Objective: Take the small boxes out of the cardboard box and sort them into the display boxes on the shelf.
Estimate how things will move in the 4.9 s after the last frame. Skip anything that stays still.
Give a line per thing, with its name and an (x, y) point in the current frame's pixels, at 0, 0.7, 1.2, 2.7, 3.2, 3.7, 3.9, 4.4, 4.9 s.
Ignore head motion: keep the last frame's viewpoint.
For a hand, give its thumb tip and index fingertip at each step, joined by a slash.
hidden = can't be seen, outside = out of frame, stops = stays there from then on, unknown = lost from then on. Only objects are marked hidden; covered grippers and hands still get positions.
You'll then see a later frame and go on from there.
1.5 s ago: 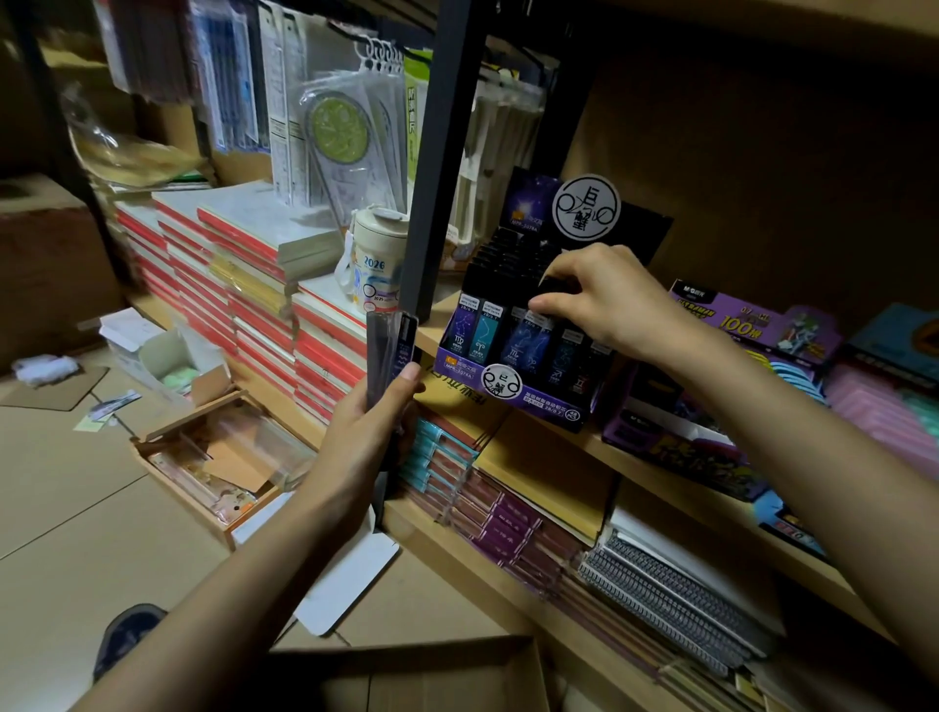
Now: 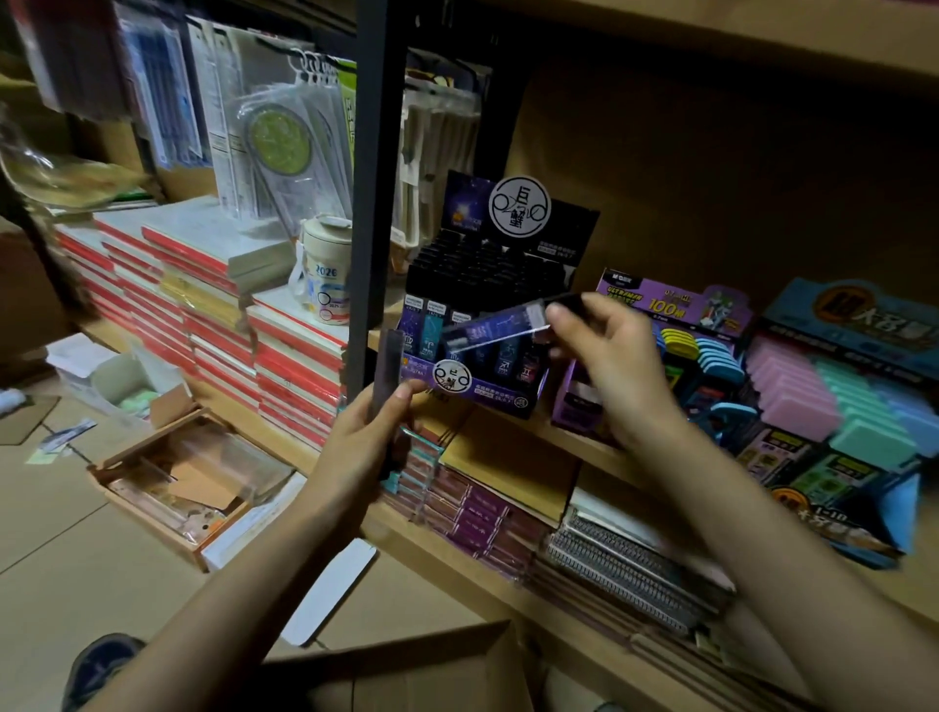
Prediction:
blue pencil lead case with black cap: (509, 323) (485, 340) (483, 339) (483, 339) (483, 339) (480, 337) (476, 331) (482, 332) (489, 332)
purple pencil lead case with black cap: (387, 385) (385, 407) (398, 405) (510, 344) (505, 349) (501, 349) (495, 344) (501, 343) (508, 341)
left hand: (408, 387)/(425, 382) (379, 385)/(390, 397) (397, 389)/(401, 399) (443, 376)/(414, 312) (442, 366)/(419, 306) (434, 299)/(431, 278) (438, 298)/(440, 285) (528, 372)/(529, 342) (607, 400)/(610, 357)
right hand: (549, 308)/(537, 307) (485, 304)/(487, 283) (490, 298)/(500, 272) (505, 310)/(519, 281) (497, 320)/(511, 287) (518, 311)/(545, 263) (511, 304)/(540, 262) (728, 395)/(714, 365) (719, 375)/(729, 346)

